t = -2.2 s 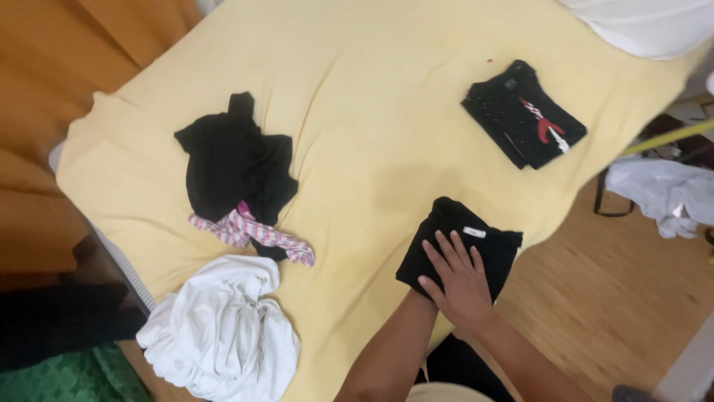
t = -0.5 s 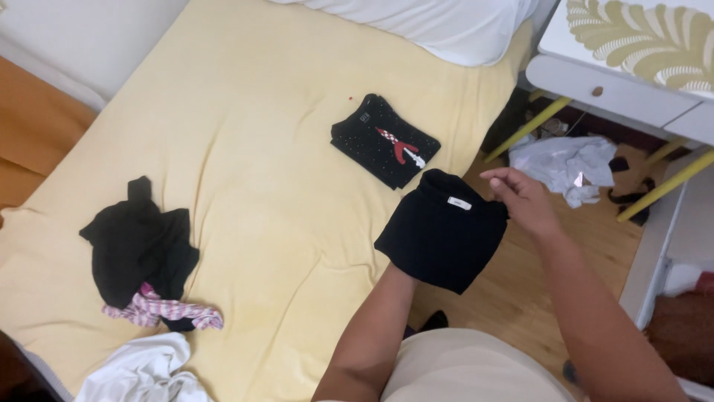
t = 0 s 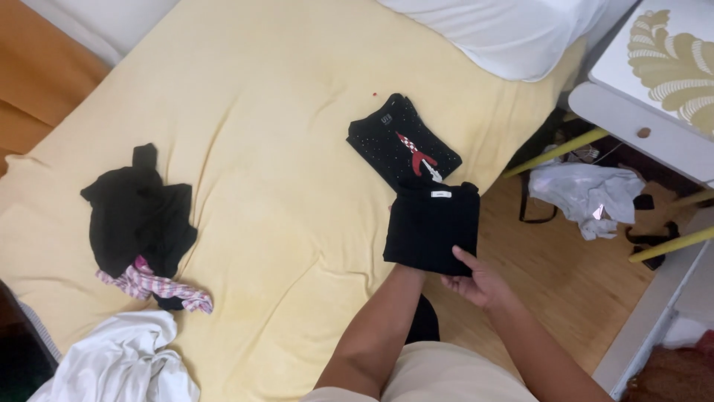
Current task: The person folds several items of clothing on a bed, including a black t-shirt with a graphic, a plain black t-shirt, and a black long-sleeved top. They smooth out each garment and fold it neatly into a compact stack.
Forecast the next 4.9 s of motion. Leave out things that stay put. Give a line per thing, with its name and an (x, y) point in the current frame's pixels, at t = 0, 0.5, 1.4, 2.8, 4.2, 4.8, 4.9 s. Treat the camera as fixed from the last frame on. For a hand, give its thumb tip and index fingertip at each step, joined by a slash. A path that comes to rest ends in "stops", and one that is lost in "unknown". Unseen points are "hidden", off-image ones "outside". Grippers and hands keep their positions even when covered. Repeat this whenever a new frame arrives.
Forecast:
plain black t-shirt with white label: (433, 229) (408, 178) (383, 184) (367, 169) stops
left hand: (419, 198)/(437, 189) (360, 165)/(391, 144) (368, 188)/(356, 179) (393, 191)/(377, 171) (381, 306)/(362, 283) (256, 332)/(240, 316) (235, 337)/(218, 323)
right hand: (457, 249)/(450, 252) (434, 198)/(429, 201) (406, 203)/(423, 191) (396, 210)/(397, 178) (379, 300)/(367, 272) (264, 330)/(248, 307) (242, 335)/(228, 314)

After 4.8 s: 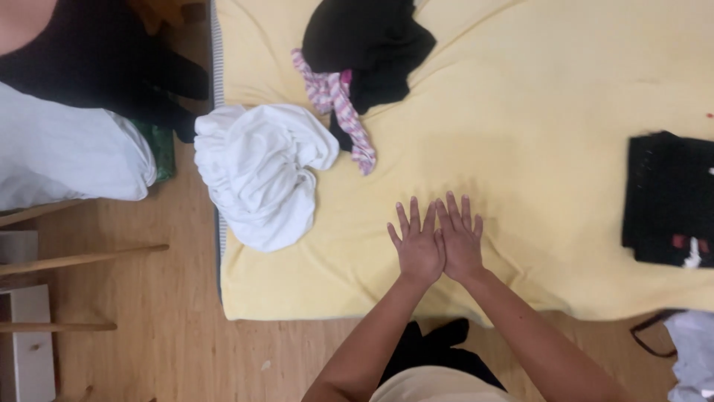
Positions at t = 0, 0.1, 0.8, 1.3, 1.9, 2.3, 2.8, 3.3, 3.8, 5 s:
pink and white striped garment: (336, 100) (336, 100) (328, 102) (345, 111) (400, 190) (439, 270) (406, 235) (381, 157) stops
black long-sleeved top: (359, 39) (359, 39) (359, 39) (359, 39) (359, 39) (359, 39) (359, 39) (415, 149) (448, 188) (578, 316)
left hand: (440, 233)/(433, 204) (409, 215)/(401, 188) (370, 179)/(368, 171) (436, 267)/(439, 267) (449, 255)/(459, 258) (459, 270)/(443, 251) (421, 250)/(405, 235) (408, 189)/(375, 186) (462, 277)/(458, 273) (558, 262)/(600, 253)
right hand: (437, 233)/(440, 201) (408, 217)/(409, 187) (375, 188)/(367, 163) (405, 200)/(394, 180) (473, 277)/(462, 261) (478, 344)/(465, 337) (435, 318)/(433, 286) (407, 284)/(416, 249) (472, 256)/(483, 247) (638, 358)/(640, 341)

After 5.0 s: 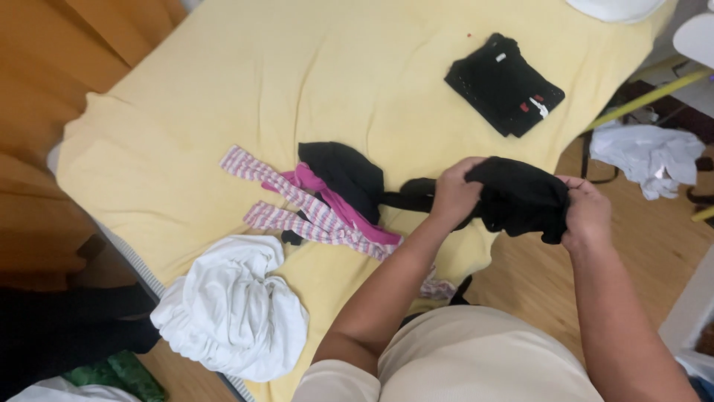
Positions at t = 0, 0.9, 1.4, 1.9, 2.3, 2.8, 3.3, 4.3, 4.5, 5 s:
black long-sleeved top: (513, 198) (513, 167) (546, 193) (506, 167) (536, 191) (529, 197) (528, 191) (542, 184) (529, 190) (505, 194)
left hand: (474, 181)/(485, 156) (497, 131)/(495, 102) (554, 162)/(549, 147) (492, 114)/(494, 90) (550, 186)/(555, 130) (529, 144)/(532, 143) (514, 135)/(521, 132) (530, 142)/(521, 97) (537, 133)/(542, 87) (546, 147)/(570, 117)
right hand: (568, 189)/(557, 180) (556, 149)/(539, 146) (603, 128)/(606, 136) (555, 149)/(544, 155) (548, 130)/(544, 143) (533, 162)/(532, 153) (568, 130)/(555, 131) (580, 132)/(582, 125) (555, 152)/(565, 129) (560, 143)/(564, 138)

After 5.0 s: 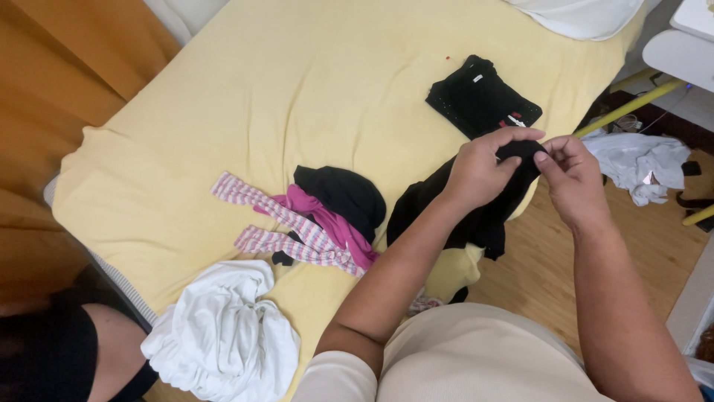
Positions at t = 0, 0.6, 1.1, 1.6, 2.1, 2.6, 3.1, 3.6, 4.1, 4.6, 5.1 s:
black long-sleeved top: (485, 207) (485, 209) (492, 205) (497, 209) (489, 204) (494, 220) (482, 204) (501, 200) (474, 212) (468, 208) (475, 188)
left hand: (521, 161)/(540, 131) (505, 169)/(520, 107) (500, 163)/(512, 128) (502, 170)/(500, 145) (502, 142)/(494, 142) (520, 184)/(510, 187) (508, 152)/(518, 165) (500, 184)/(490, 183) (505, 175)/(507, 188) (492, 173)/(495, 175) (493, 152)/(498, 157)
right hand: (538, 156)/(542, 151) (532, 170)/(543, 151) (531, 159)/(532, 158) (519, 175)/(520, 164) (520, 174)/(516, 167) (520, 167)/(522, 160) (509, 187)/(510, 160) (557, 156)/(551, 152) (520, 163)/(519, 160) (510, 157)/(503, 156) (515, 157)/(504, 155)

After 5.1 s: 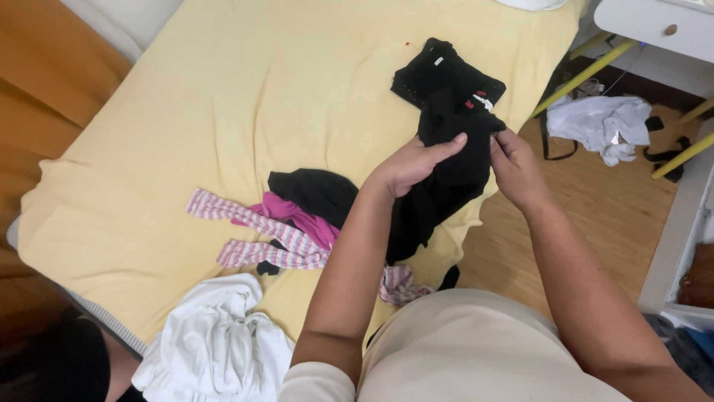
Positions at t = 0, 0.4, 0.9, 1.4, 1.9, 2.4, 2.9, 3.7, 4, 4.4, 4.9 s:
black long-sleeved top: (452, 173) (460, 177) (459, 195) (442, 158) (421, 141) (423, 195) (429, 19) (405, 200) (398, 193) stops
left hand: (464, 136)/(470, 139) (471, 143)/(480, 148) (487, 157)/(491, 136) (451, 102)/(447, 95) (379, 82)/(369, 75) (371, 140)/(365, 143) outside (330, 189)/(323, 188) (325, 202)/(311, 196) (322, 203)/(311, 200) (329, 196)/(320, 205)
right hand: (487, 138)/(477, 137) (505, 128)/(496, 101) (480, 145)/(479, 145) (475, 167)/(479, 157) (492, 159)/(483, 155) (500, 201)/(495, 190) (537, 96)/(538, 88) (502, 220)/(494, 219) (489, 213)/(487, 212) (491, 202)/(489, 198) (475, 200)/(476, 199)

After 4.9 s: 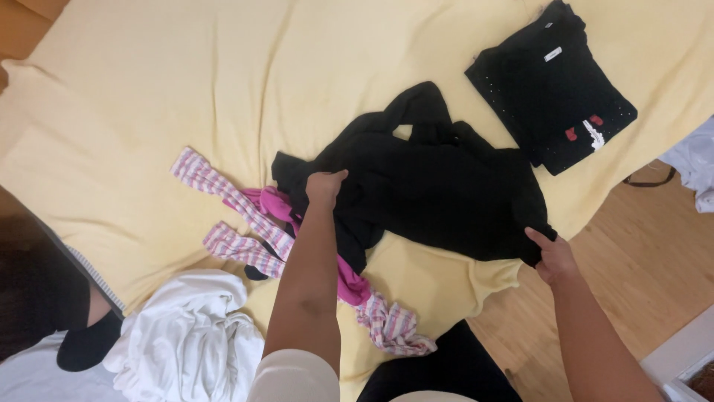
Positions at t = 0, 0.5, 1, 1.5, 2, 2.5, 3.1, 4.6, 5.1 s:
black long-sleeved top: (435, 188) (471, 152) (452, 164) (428, 186) (433, 186) (423, 185) (423, 185) (410, 201) (420, 211)
left hand: (346, 173)/(333, 178) (330, 65)/(336, 65) (307, 168)/(296, 176) (303, 230)/(296, 218) (319, 216)/(307, 207) (396, 240)/(388, 209) (391, 180)/(382, 159) (347, 201)/(343, 180) (354, 198)/(345, 187)
right hand: (528, 231)/(528, 224) (641, 178)/(637, 166) (568, 234)/(580, 227) (520, 270)/(531, 263) (517, 267)/(549, 251) (416, 264)/(417, 235) (421, 170)/(431, 163) (514, 189)/(502, 189) (495, 214)/(495, 212)

